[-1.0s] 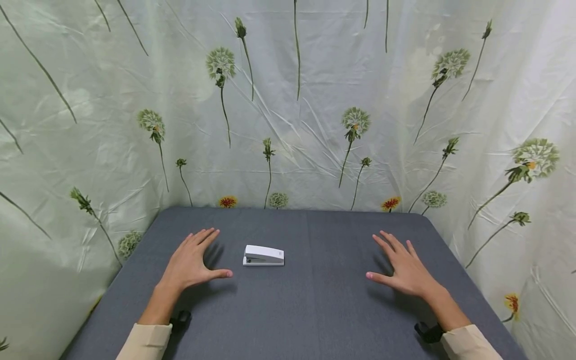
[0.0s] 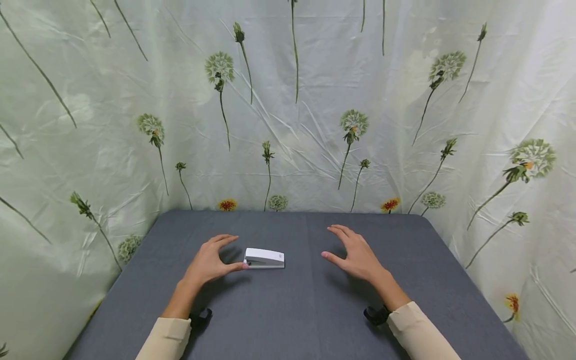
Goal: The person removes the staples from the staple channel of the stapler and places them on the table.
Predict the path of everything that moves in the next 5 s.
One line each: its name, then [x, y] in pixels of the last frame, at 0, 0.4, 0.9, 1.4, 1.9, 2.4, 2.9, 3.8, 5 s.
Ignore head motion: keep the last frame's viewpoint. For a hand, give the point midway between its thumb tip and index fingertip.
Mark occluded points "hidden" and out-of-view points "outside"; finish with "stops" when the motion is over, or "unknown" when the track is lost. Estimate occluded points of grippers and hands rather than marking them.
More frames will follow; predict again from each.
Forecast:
left hand: [238, 253] [244, 255] [247, 256] [247, 258] stops
right hand: [323, 243] [295, 242] [261, 249] [249, 257] [244, 256] [250, 249] [269, 241] [299, 246] [309, 255]

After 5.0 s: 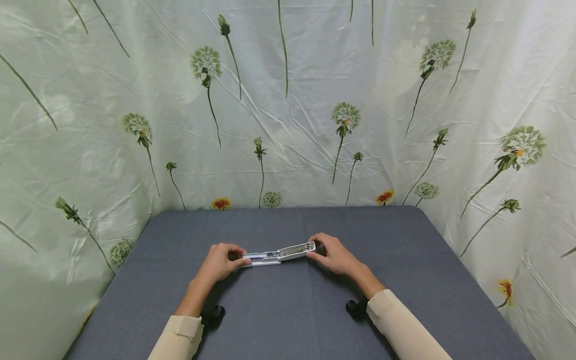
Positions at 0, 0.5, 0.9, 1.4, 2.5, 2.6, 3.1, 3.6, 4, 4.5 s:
white stapler: [271, 257] [271, 257] [269, 258] [265, 259] [261, 260] [260, 260] [259, 260] [262, 261] [267, 259] [269, 258]
silver staple strip: hidden hidden hidden hidden hidden hidden [259, 255] [263, 253] [274, 249] [287, 244]
right hand: [304, 251] [296, 248] [282, 247] [267, 253] [261, 259] [261, 259] [259, 255] [262, 254] [273, 251] [287, 247]

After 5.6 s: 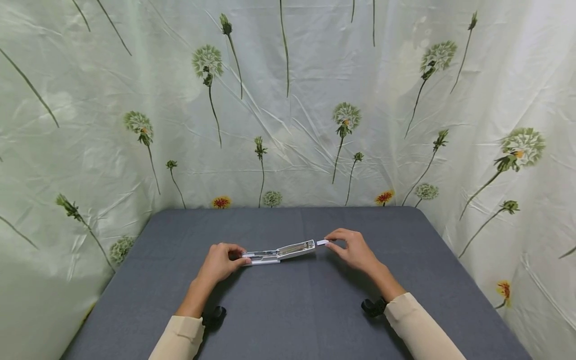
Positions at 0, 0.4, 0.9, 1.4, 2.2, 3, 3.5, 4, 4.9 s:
white stapler: [271, 257] [271, 257] [270, 257] [271, 258] [269, 257] [269, 258] [266, 258] [259, 259] [253, 260]
silver staple strip: [321, 242] [328, 248] [330, 253] stops
right hand: [323, 245] [329, 250] [331, 254] [331, 257] [332, 255] [297, 239] [272, 246] [259, 255] [251, 261]

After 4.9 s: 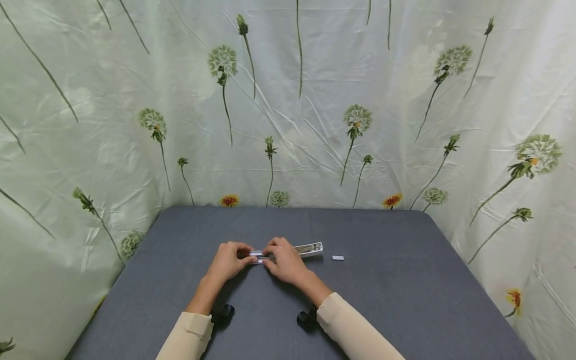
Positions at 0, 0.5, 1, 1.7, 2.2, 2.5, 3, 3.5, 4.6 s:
white stapler: [261, 259] [258, 259] [258, 259] [259, 259] [270, 258] [275, 257] stops
silver staple strip: [256, 253] [255, 253] [255, 252] [256, 251] [268, 246] [279, 242] [298, 237] [315, 236] [347, 240]
right hand: [259, 260] [256, 256] [254, 254] [256, 252] [268, 248] [280, 244] [298, 239] [316, 238] [349, 242]

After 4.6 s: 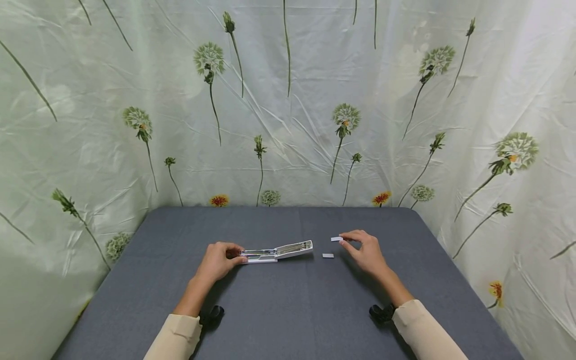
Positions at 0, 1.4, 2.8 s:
silver staple strip: [337, 238] [341, 254] [341, 256]
right hand: [338, 240] [343, 256] [344, 259]

